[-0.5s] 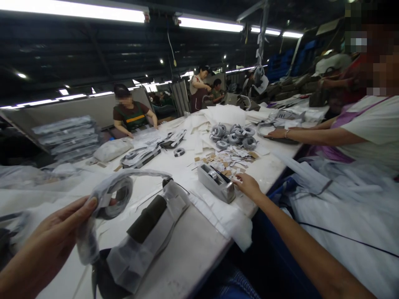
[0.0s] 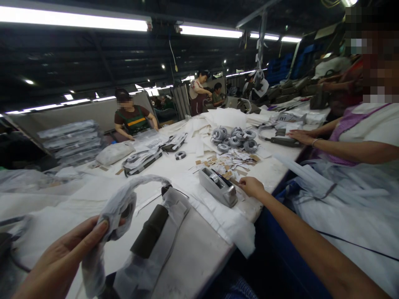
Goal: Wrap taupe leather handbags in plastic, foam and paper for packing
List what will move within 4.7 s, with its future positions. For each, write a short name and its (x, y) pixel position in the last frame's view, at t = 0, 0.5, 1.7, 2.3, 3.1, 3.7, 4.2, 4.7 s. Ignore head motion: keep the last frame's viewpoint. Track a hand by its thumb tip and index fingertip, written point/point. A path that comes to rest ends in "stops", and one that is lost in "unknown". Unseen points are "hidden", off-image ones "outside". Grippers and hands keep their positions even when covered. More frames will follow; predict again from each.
foam-wrapped taupe handbag: (151, 238) (154, 241) (154, 247) (152, 244) (154, 241) (152, 249) (153, 252) (160, 242)
coiled strap in plastic: (121, 206) (125, 212) (121, 218) (124, 218) (129, 216) (121, 222) (124, 217) (125, 214)
small white paper strip: (236, 183) (242, 177) (113, 228) (111, 234) (113, 232) (115, 234) (116, 228) (114, 229)
right hand: (238, 184)/(241, 185) (246, 177)/(243, 178) (113, 227)/(105, 230) (109, 237)/(110, 228) (111, 234)/(114, 227) (116, 238)/(118, 225) (117, 230)/(122, 227) (113, 231)/(130, 231)

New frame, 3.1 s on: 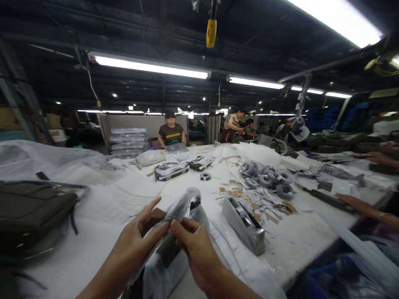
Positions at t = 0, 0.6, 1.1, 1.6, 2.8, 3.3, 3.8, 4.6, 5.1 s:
foam-wrapped taupe handbag: (170, 253) (162, 267) (163, 269) (173, 261) (182, 248) (184, 248) (186, 247) (174, 256) (160, 270)
coiled strap in plastic: (178, 214) (175, 216) (177, 212) (179, 210) (167, 216) (167, 213) (168, 209) (172, 216) (177, 212)
small white paper strip: (168, 223) (171, 224) (170, 219) (168, 220) (162, 223) (160, 221) (159, 220) (167, 221) (171, 221)
piece of clear tape: hidden hidden hidden hidden hidden hidden (264, 230) (214, 238) (173, 224)
left hand: (170, 219)/(162, 198) (170, 225)/(170, 213) (167, 225)/(172, 213) (165, 230)/(167, 210) (170, 221)/(164, 221) unknown
right hand: (174, 222)/(170, 218) (175, 227)/(173, 218) (173, 222)/(172, 222) (168, 222)/(175, 228) (202, 220)/(198, 215) (249, 218)/(251, 227) (265, 228)/(262, 235) (221, 235)/(215, 236) (173, 224)/(175, 240)

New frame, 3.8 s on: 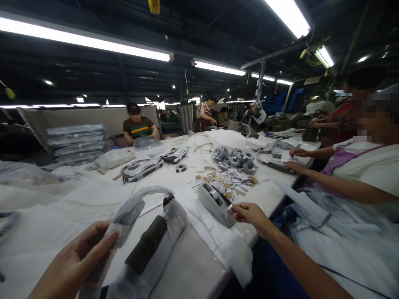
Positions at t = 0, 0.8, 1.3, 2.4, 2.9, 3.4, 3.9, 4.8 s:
foam-wrapped taupe handbag: (150, 251) (126, 271) (106, 295) (121, 281) (120, 281) (123, 282) (115, 287) (138, 257)
coiled strap in plastic: (127, 216) (133, 221) (139, 215) (138, 219) (138, 221) (145, 227) (141, 224) (145, 227)
small white paper strip: (116, 231) (126, 229) (131, 228) (133, 234) (134, 235) (139, 243) (134, 238) (138, 222)
piece of clear tape: (231, 207) (179, 232) (129, 233) hidden hidden hidden hidden hidden
left hand: (119, 226)/(116, 228) (126, 230)/(126, 228) (126, 238)/(126, 229) (124, 244)/(126, 235) (125, 245)/(127, 236) (128, 250)/(133, 244) (127, 248)/(125, 229) (99, 278)/(94, 247)
right hand: (231, 205)/(230, 211) (185, 227)/(181, 229) (127, 234)/(134, 249) (144, 236)/(133, 248) (151, 236)/(138, 249) (142, 234)/(135, 248) (136, 234)/(127, 228) (204, 211)/(202, 209)

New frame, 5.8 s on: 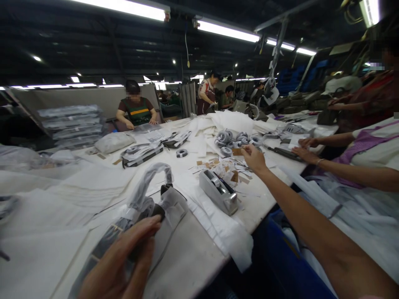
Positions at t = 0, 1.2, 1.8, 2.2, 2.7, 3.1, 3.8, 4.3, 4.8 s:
brown hang tag with string: (234, 177) (199, 213) (207, 202) (199, 214) (232, 207) (230, 202) (222, 195) (200, 224) (183, 265)
brown hang tag with string: (238, 152) (208, 174) (211, 163) (212, 165) (201, 171) (197, 178) hidden hidden hidden
left hand: (146, 244)/(146, 223) (213, 182)/(207, 189) (217, 167)/(213, 174) (218, 169)/(214, 176) (207, 173)/(207, 178) (201, 178)/(196, 170) (201, 181)/(207, 179) (182, 212)/(185, 211) (162, 253)/(166, 241)
right hand: (242, 150)/(241, 149) (212, 174)/(213, 172) (212, 200)/(208, 190) (198, 217)/(195, 209) (231, 191)/(230, 193) (221, 185)/(218, 189) (212, 178)/(206, 175) (194, 200)/(191, 182) (174, 237)/(172, 210)

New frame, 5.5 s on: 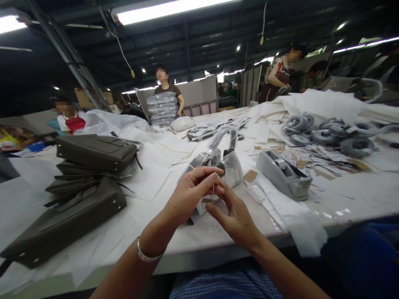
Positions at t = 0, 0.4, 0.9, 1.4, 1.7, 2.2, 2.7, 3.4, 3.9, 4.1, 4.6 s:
foam-wrapped taupe handbag: (213, 179) (213, 179) (213, 179) (213, 179) (213, 179) (213, 179) (213, 179) (208, 189) stops
brown hang tag with string: (215, 204) (227, 216) (199, 188) (200, 193) (188, 184) (179, 178) (180, 183) (165, 194) (163, 206) (182, 202) (186, 200)
left hand: (218, 175)/(222, 172) (179, 165)/(182, 161) (192, 181)/(193, 179) (167, 172)/(170, 176) (174, 175)/(180, 172) (171, 174)/(181, 172) (178, 179)/(181, 172) (157, 201)/(152, 189) (160, 221)/(153, 213) (195, 222)/(204, 211) (189, 204)/(176, 188)
right hand: (211, 202)/(213, 175) (212, 188)/(210, 192) (193, 173)/(192, 177) (195, 191)/(196, 182) (194, 196)/(186, 182) (181, 177)/(179, 174) (183, 178)/(183, 186) (189, 175)/(178, 170) (185, 173)/(177, 168) (182, 175)/(173, 169) (224, 196)/(215, 191)

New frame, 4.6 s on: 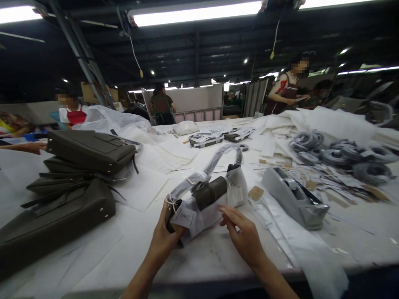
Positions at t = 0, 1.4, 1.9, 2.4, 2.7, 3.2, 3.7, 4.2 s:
foam-wrapped taupe handbag: (207, 202) (220, 137) stops
taupe leather handbag with gold clasp: (91, 151) (91, 151) (95, 149) (151, 131) (204, 185) (210, 207) (210, 211) (213, 209)
left hand: (187, 222)/(174, 200) (163, 159)/(158, 155) (88, 144)/(82, 146) (144, 145)/(120, 122) (192, 193)/(208, 180) (195, 234)/(202, 211) (197, 236)/(212, 221) (207, 268)/(217, 230)

